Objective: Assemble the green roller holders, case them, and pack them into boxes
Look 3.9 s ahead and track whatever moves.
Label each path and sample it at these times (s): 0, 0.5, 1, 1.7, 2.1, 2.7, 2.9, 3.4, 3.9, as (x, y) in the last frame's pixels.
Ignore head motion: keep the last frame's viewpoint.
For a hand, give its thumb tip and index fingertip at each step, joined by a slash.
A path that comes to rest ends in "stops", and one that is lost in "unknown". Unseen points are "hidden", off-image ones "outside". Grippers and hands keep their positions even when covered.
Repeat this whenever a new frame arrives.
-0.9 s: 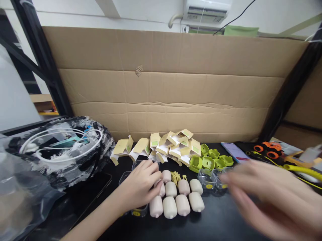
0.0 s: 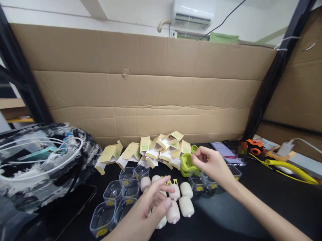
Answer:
green roller holder: (188, 163) (152, 167) (153, 169) (154, 170) (159, 177) (163, 182) (162, 183) (164, 186) (165, 189)
small yellow plastic pin: (175, 181) (175, 181) hidden hidden (174, 170) hidden hidden hidden hidden
left hand: (168, 200)/(172, 181) (151, 170)/(154, 164) (151, 171)/(157, 162) (152, 172)/(157, 168) (159, 180)/(166, 170) (165, 193)/(163, 177) (167, 198)/(163, 183) (166, 200)/(167, 182) (167, 203)/(168, 186)
right hand: (190, 157)/(195, 164) (177, 164)/(174, 165) (170, 177)/(169, 172) (173, 179)/(175, 175) (176, 169)/(175, 165) (170, 184)/(168, 188) (168, 186)/(168, 193) (171, 187)/(171, 197) (170, 190)/(168, 199)

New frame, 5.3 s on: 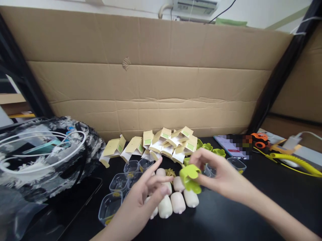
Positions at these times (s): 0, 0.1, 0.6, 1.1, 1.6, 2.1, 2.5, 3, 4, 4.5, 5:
green roller holder: (190, 178) (212, 190) (217, 198) stops
green roller holder: (202, 156) (202, 156) (202, 156) (201, 150) (157, 157) (163, 167) (164, 164) (169, 170) (172, 173) (174, 178) (173, 173)
left hand: (166, 184)/(163, 160) (163, 180)/(162, 161) (163, 183)/(171, 183) (182, 181)/(181, 167) (158, 158)/(162, 156) (162, 165)/(170, 165) (161, 162)/(167, 164) (168, 168)/(174, 172) (174, 173)/(179, 179) (178, 178)/(182, 178) (170, 173)/(177, 166)
right hand: (196, 176)/(195, 173) (216, 184)/(209, 182) (213, 173)/(211, 174) (203, 146)/(203, 150) (174, 159)/(172, 160) (173, 168)/(175, 170) (176, 168)/(174, 172) (182, 176)/(176, 173) (184, 184)/(172, 176) (185, 186)/(176, 184) (180, 178)/(176, 162)

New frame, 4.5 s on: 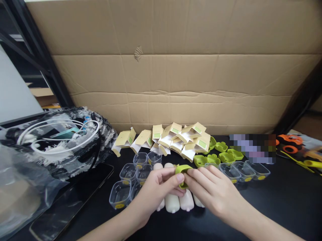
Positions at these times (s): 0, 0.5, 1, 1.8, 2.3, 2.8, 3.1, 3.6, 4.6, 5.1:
green roller holder: (183, 174) (182, 170) (184, 172) (187, 177) (187, 177) (188, 177) (190, 179) (188, 177) (194, 180) (264, 199)
left hand: (187, 174)/(192, 175) (179, 169)/(187, 162) (182, 172)/(188, 165) (187, 178)/(197, 176) (186, 178)/(195, 173) (190, 186)/(193, 169) (191, 191)/(193, 170) (188, 181)/(193, 171) (191, 185)/(196, 172) (181, 176)/(180, 160)
right hand: (195, 184)/(185, 180) (189, 175)/(186, 158) (186, 177)/(186, 164) (186, 183)/(190, 171) (186, 179)/(189, 172) (191, 177)/(190, 174) (193, 179)/(193, 177) (187, 173)/(187, 172) (190, 179)/(188, 175) (259, 191)/(259, 191)

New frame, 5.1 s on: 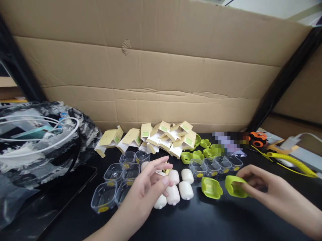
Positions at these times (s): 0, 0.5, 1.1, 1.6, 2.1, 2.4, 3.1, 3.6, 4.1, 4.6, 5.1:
green roller holder: (236, 186) (227, 191) stops
green roller holder: (198, 157) (198, 157) (201, 145) (153, 156) (152, 157) (154, 157) (158, 161) (160, 166) (163, 166) (164, 175) (163, 166)
small yellow plastic pin: hidden hidden hidden hidden hidden hidden (178, 155) (166, 168) (167, 168) stops
left hand: (168, 172)/(168, 158) (167, 174)/(168, 162) (163, 167)/(164, 156) (155, 154)/(156, 148) (153, 152)/(159, 153) (155, 154)/(159, 153) (161, 159)/(165, 157) (165, 165)/(171, 159) (170, 170)/(174, 166) (173, 172)/(178, 170) (165, 167)/(171, 158)
right hand: (234, 181)/(234, 181) (222, 167)/(221, 169) (203, 142)/(208, 145) (169, 150)/(170, 156) (169, 173)/(163, 175) (170, 173)/(165, 175) (179, 152)/(173, 151) (174, 174)/(170, 174) (178, 179)/(167, 173) (177, 181)/(172, 182) (177, 169)/(172, 170)

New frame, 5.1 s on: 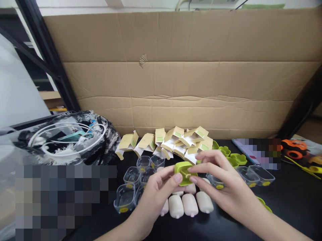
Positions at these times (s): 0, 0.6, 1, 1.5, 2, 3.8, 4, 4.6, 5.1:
green roller holder: (184, 173) (185, 174) (187, 174) (188, 175) (191, 177) (272, 182) (272, 188) (274, 205) (274, 205)
green roller holder: (204, 165) (204, 165) (204, 165) (204, 165) (204, 165) (204, 165) (204, 165) (204, 165) (211, 160)
left hand: (184, 173)/(188, 164) (189, 178)/(192, 168) (190, 179)/(196, 173) (192, 184)/(195, 172) (191, 186)/(196, 175) (186, 183)/(187, 168) (184, 181)/(187, 169) (181, 178)/(175, 157) (179, 178)/(178, 160)
right hand: (196, 177)/(190, 177) (195, 180)/(191, 185) (195, 177)/(191, 184) (195, 178)/(193, 181) (193, 179)/(189, 168) (272, 182)/(264, 172) unknown

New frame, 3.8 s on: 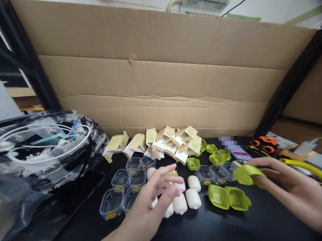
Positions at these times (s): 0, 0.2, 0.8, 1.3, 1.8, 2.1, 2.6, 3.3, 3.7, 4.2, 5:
green roller holder: (249, 175) (250, 181) (252, 196) stops
green roller holder: (193, 163) (193, 163) (193, 163) (199, 159) (167, 177) (156, 165) (162, 169) (164, 169) (171, 174) (174, 180) (177, 183)
small yellow plastic pin: hidden hidden hidden hidden hidden hidden hidden (179, 156) (179, 171) hidden hidden
left hand: (174, 183)/(176, 168) (173, 181)/(176, 169) (170, 178)/(164, 157) (168, 179)/(167, 160) (173, 172)/(176, 162) (159, 163)/(163, 155) (163, 164)/(171, 161) (162, 165)/(170, 165) (168, 168)/(176, 173) (174, 173)/(178, 184) (182, 181)/(188, 182)

